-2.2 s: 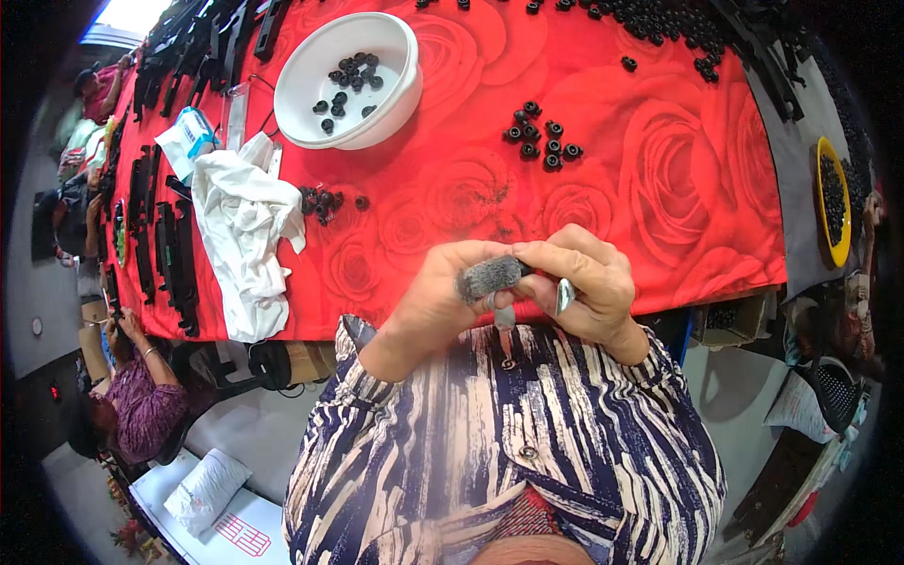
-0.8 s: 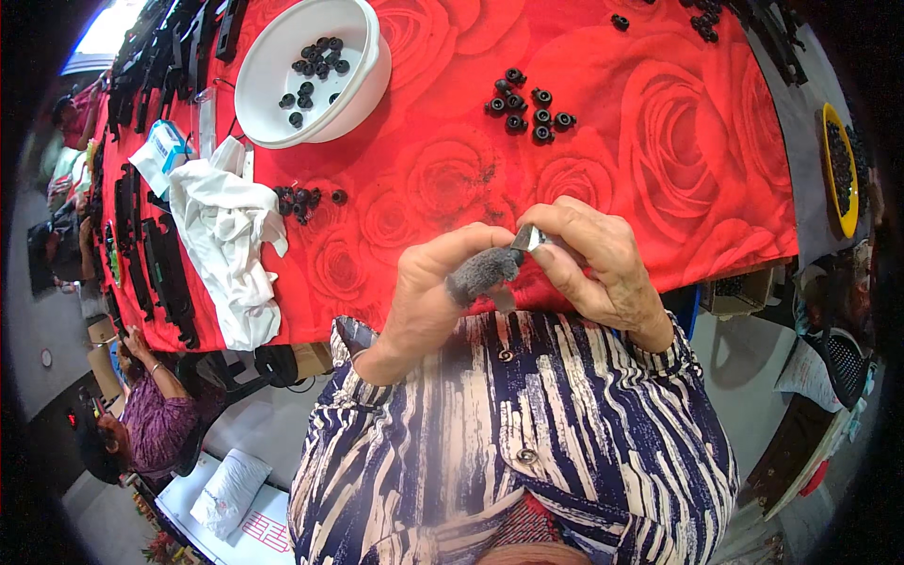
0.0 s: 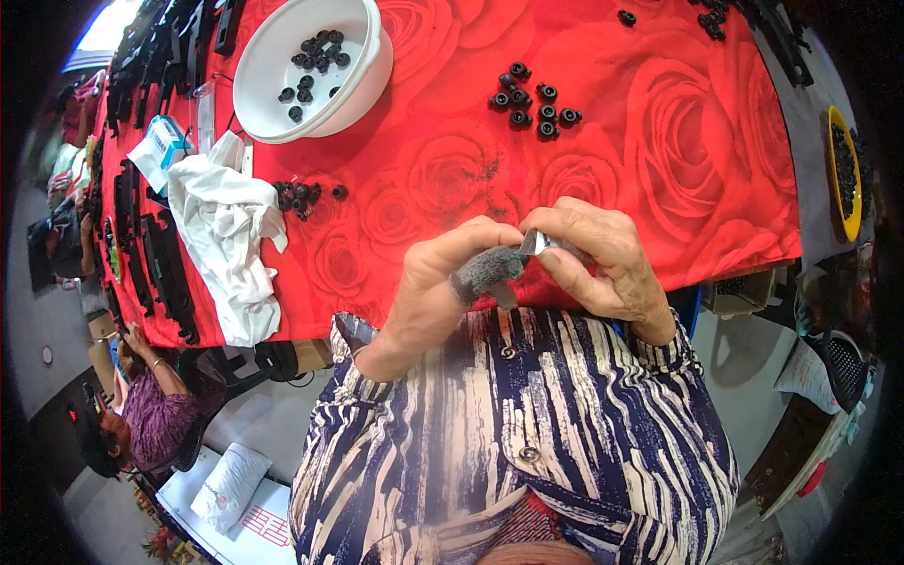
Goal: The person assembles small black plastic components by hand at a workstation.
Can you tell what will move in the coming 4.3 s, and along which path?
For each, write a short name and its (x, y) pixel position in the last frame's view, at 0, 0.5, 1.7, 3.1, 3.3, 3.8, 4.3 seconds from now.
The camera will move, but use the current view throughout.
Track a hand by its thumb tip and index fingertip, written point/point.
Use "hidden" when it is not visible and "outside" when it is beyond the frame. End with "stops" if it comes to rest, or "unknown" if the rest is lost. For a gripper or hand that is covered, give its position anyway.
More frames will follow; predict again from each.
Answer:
small metal trimming knife: (534, 243) (534, 233) (536, 279) (557, 335) (557, 336) (571, 319) (545, 249)
small round black plastic part: (521, 258) (521, 247) (508, 233) (523, 274) (525, 275) (525, 277) (524, 265)
left hand: (504, 264)/(523, 240) (506, 255)/(521, 232) (494, 237)/(518, 235) (510, 276)/(530, 262) (512, 273)/(531, 261) (502, 276)/(523, 269) (500, 268)/(522, 254)
right hand: (546, 256)/(535, 232) (543, 249)/(534, 223) (551, 280)/(538, 260) (512, 286)/(532, 278) (514, 290)/(534, 281) (527, 302)/(542, 281) (552, 260)/(548, 238)

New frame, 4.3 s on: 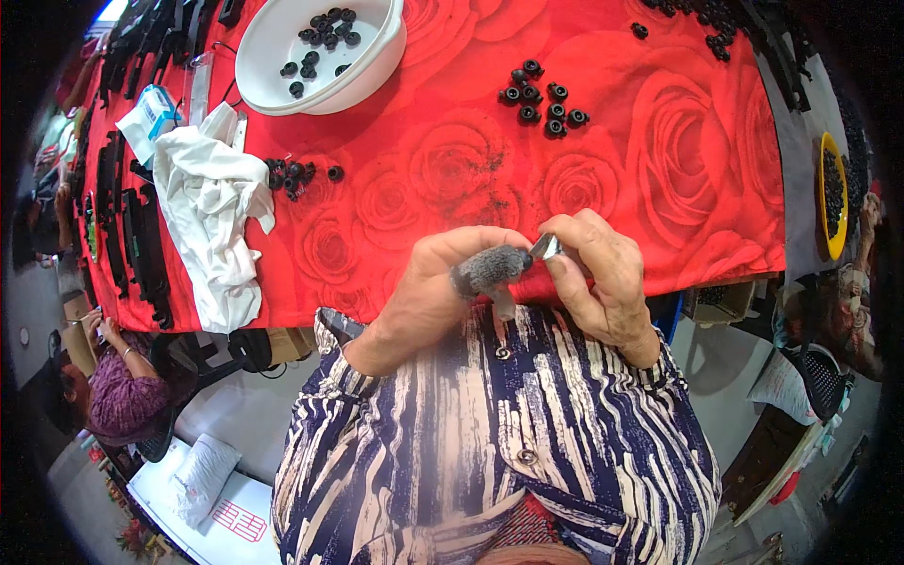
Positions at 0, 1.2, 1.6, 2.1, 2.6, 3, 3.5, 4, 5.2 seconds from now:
small metal trimming knife: (547, 246) (536, 246) (542, 263) (544, 290) (543, 234) (538, 234) (540, 240) (535, 231) (535, 238)
small round black plastic part: (525, 260) (522, 250) (522, 259) (525, 259) (525, 251) (524, 249) (519, 242) stops
left hand: (502, 261)/(522, 249) (500, 246)/(523, 237) (503, 250)/(523, 254) (509, 259)/(535, 253) (504, 250)/(525, 237) (499, 249)/(519, 232) stops
right hand: (552, 257)/(551, 234) (532, 261)/(535, 228) (527, 277)/(524, 238) (539, 286)/(537, 244) (550, 249)/(540, 212) (545, 248)/(537, 213) (546, 251)/(539, 221) (541, 245)/(536, 210) (543, 248)/(538, 218)

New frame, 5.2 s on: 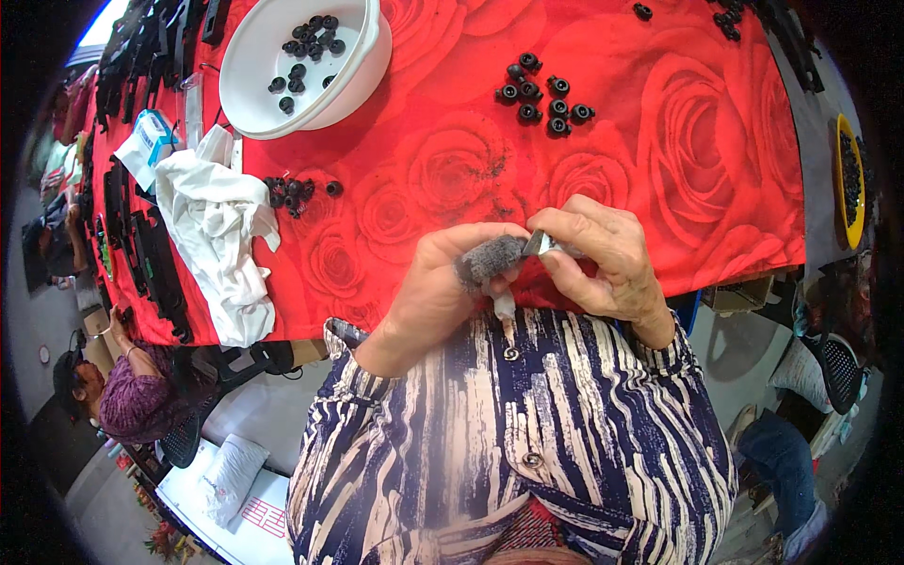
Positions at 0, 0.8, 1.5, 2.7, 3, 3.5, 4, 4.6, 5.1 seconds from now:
small metal trimming knife: (540, 244) (540, 235) (539, 261) (557, 306) (590, 245) (584, 241) (584, 239) (562, 245) (553, 315)
small round black plastic part: (523, 247) (524, 249) (520, 251) (508, 244) (327, 80) hidden hidden hidden hidden
small round black plastic part: (528, 113) (528, 113) (528, 113) (528, 113) (528, 113) (527, 117) (526, 164) (521, 234) (522, 285)
small round black plastic part: (507, 93) (507, 93) (507, 93) (507, 93) (507, 93) (491, 99) (476, 106) stops
left hand: (498, 256)/(522, 234) (498, 255)/(522, 235) (503, 249)/(523, 237) (472, 240)/(496, 232) (301, 96)/(299, 78) (503, 128)/(511, 107) (491, 148)/(479, 133) (489, 230)/(509, 212) (509, 271)/(522, 272)
right hand: (548, 254)/(541, 224) (548, 251)/(543, 219) (551, 269)/(540, 248) (524, 265)/(536, 258) (559, 226)/(579, 224) (557, 223)/(574, 217) (558, 224)/(576, 215) (516, 251)/(530, 216) (521, 292)/(523, 260)

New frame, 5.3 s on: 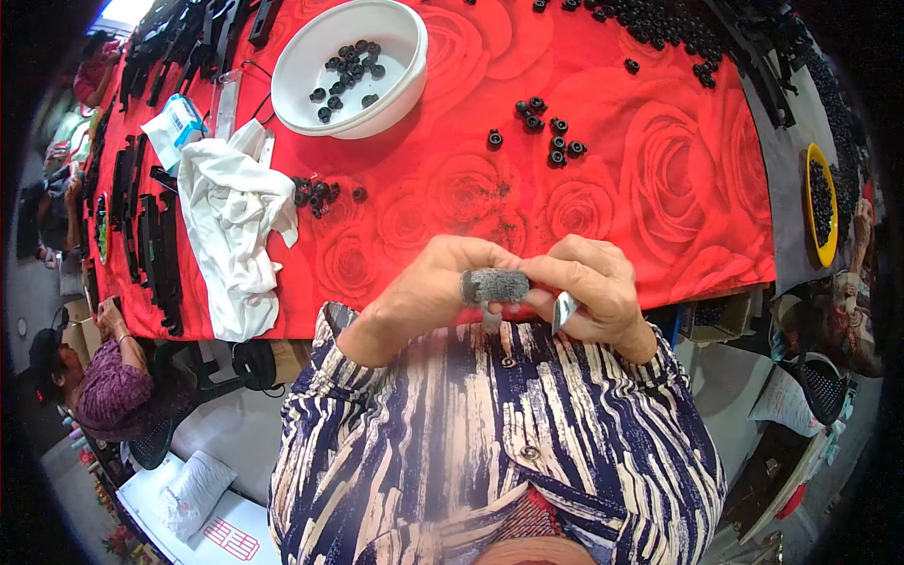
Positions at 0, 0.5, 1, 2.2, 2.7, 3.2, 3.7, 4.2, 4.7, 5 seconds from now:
small metal trimming knife: (562, 311) (576, 349) (577, 327) (547, 266) (545, 267) (566, 299) (578, 249) (580, 254) (557, 249) (550, 310)
small round black plastic part: (528, 284) (535, 287) (537, 270) (536, 274) (530, 254) (521, 252) hidden hidden hidden hidden
small round black plastic part: (494, 138) (494, 138) (494, 138) (494, 138) (494, 138) (494, 138) (494, 138) (496, 137) (537, 228) (522, 283)
left hand: (513, 278)/(522, 281) (525, 287)/(540, 284) (514, 271)/(541, 262) (516, 268)/(538, 265) (509, 247)/(531, 261) (488, 249)/(509, 244) (352, 85)/(346, 65) (498, 150)/(487, 135) (489, 205)/(517, 194) (503, 265)/(519, 256)
right hand: (524, 301)/(524, 266) (541, 309)/(542, 281) (544, 298)/(554, 271) (552, 276)/(550, 253) (536, 274)/(537, 240) (535, 272)/(547, 263) (557, 237)/(568, 232) (560, 242)/(574, 232) (531, 251)/(547, 212) (521, 299)/(520, 269)

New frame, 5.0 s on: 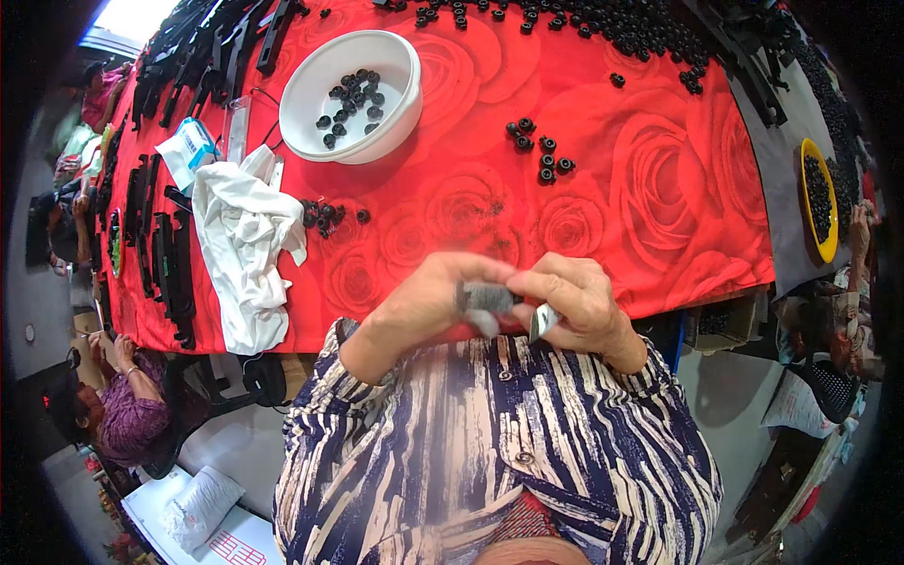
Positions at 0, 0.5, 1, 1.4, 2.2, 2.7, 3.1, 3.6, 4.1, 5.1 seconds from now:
small metal trimming knife: (542, 321) (553, 297) (556, 290) (562, 327) (571, 295) (542, 269) (541, 268) (539, 272) (554, 298) (545, 277)
small round black plastic part: (514, 297) (520, 285) (524, 286) (517, 287) (519, 282) (525, 283) (525, 284) (525, 286) (506, 256) (508, 263)
left hand: (496, 280)/(513, 271) (513, 293)/(523, 278) (514, 293)/(523, 297) (503, 285)/(522, 285) (497, 288)/(524, 274) (501, 290)/(526, 274) (503, 290)/(527, 273) (503, 287)/(528, 274) (491, 254)/(516, 263) (492, 266)/(515, 258)
right hand: (514, 312)/(511, 283) (513, 310)/(509, 268) (511, 311)/(509, 272) (511, 305)/(515, 268) (540, 322)/(550, 272) (546, 281)/(543, 256) (543, 280)/(541, 257) (542, 282)/(538, 262) (545, 306)/(538, 278) (534, 290)/(529, 256)

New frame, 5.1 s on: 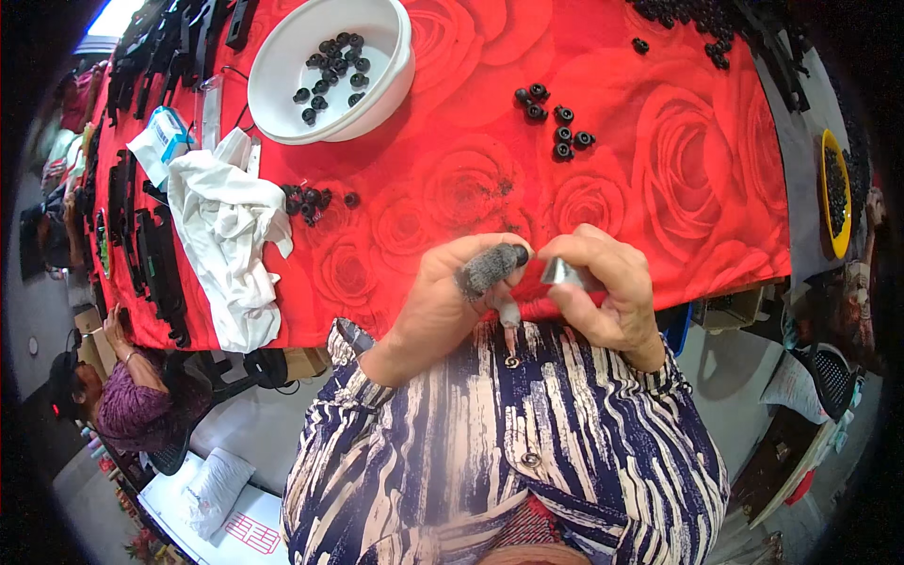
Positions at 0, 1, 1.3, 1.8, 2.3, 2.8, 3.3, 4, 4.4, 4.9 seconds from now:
small metal trimming knife: (561, 273) (557, 318) (571, 270) (544, 264) (545, 262) (546, 266) (549, 306) (557, 325) (546, 241) (537, 231)
small round black plastic part: (520, 256) (529, 270) (526, 277) (529, 279) (530, 278) (533, 280) (530, 282) (527, 273) (378, 98) hidden
left hand: (501, 259)/(527, 248) (513, 298)/(526, 271) (501, 281)/(524, 270) (502, 281)/(523, 266) (505, 278)/(528, 271) (512, 273)/(535, 273) (517, 274)/(541, 287) (503, 266)/(526, 269) (369, 100)/(366, 85) (356, 118)/(329, 93)
right hand: (548, 286)/(543, 249) (528, 294)/(537, 278) (555, 285)/(556, 255) (550, 275)/(545, 254) (552, 274)/(548, 254) (550, 279)/(548, 257) (555, 317)/(550, 297) (525, 287)/(534, 271) (539, 250)/(539, 220) (547, 240)/(535, 206)

